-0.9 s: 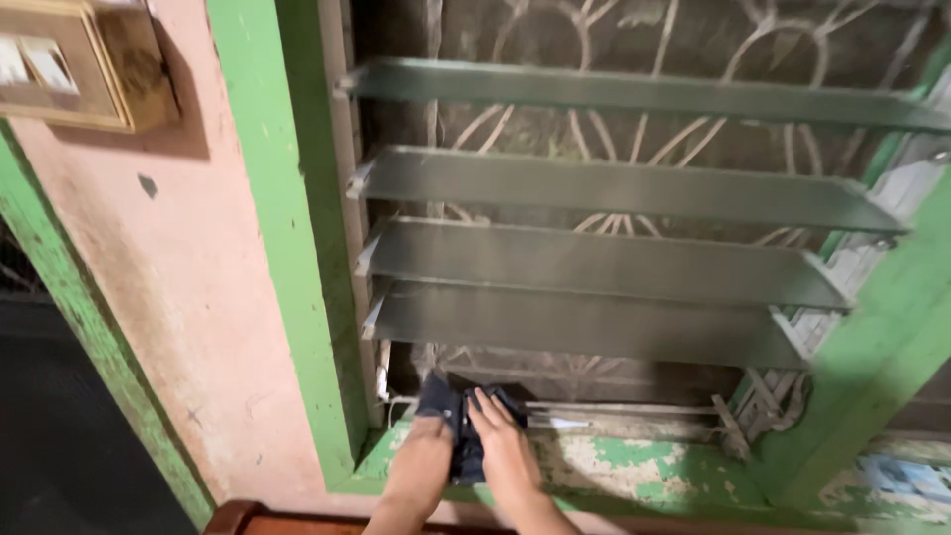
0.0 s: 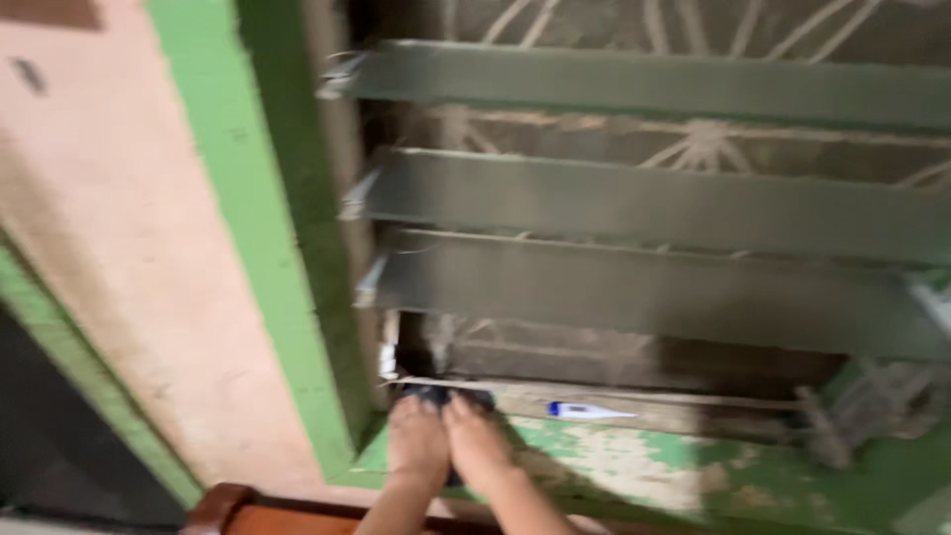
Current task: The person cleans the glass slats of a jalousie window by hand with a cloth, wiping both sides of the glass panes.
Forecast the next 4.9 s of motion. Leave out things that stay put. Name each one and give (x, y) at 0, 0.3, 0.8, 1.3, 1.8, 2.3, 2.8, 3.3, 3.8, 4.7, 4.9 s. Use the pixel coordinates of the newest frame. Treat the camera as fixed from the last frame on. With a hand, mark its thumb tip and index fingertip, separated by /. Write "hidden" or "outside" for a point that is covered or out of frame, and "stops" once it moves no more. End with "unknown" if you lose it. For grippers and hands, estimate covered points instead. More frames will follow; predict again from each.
dark navy cloth: (446, 409) (520, 429) (751, 445) (424, 414) (449, 397) (407, 426) (416, 448) (678, 492) (641, 472) (544, 460) (533, 448)
left hand: (437, 425)/(424, 408) (540, 469)/(517, 438) (759, 497)/(734, 458) (428, 454)/(415, 427) (441, 424)/(435, 413) (392, 466)/(383, 440) (427, 494)/(421, 479) (664, 485)/(664, 464) (541, 426)/(537, 409) (579, 424)/(551, 390) (539, 420)/(531, 385)
right hand: (455, 426)/(449, 407) (567, 470)/(550, 443) (777, 488)/(766, 458) (449, 449)/(444, 420) (457, 413)/(456, 393) (407, 462)/(397, 435) (444, 469)/(431, 449) (677, 494)/(687, 467) (641, 463)/(641, 423) (533, 441)/(536, 415) (519, 419)/(528, 396)

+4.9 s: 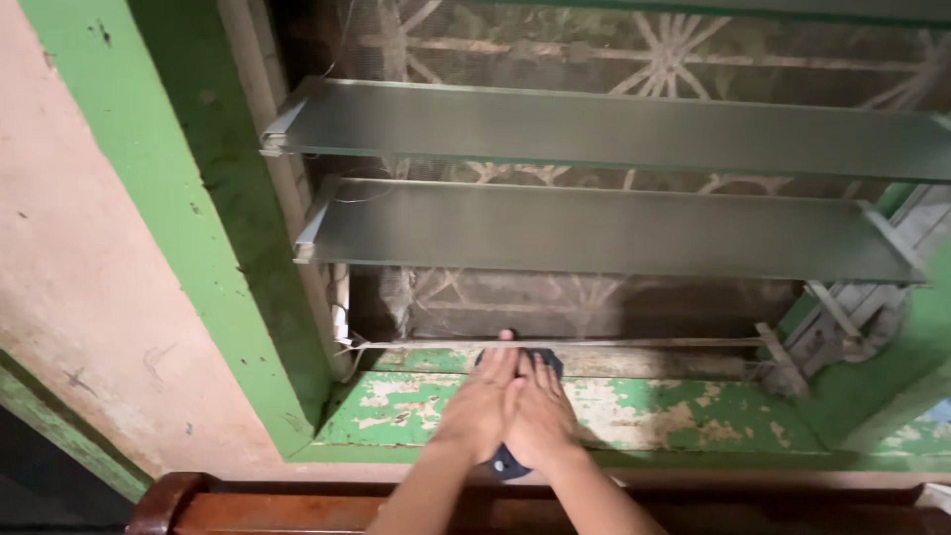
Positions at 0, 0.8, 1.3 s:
dark navy cloth: (514, 409) (645, 376) (687, 385)
left hand: (519, 379)/(509, 346) (687, 389)/(661, 367) (775, 422)/(713, 371)
right hand: (499, 381)/(506, 358) (645, 401)/(639, 361) (715, 423)/(707, 377)

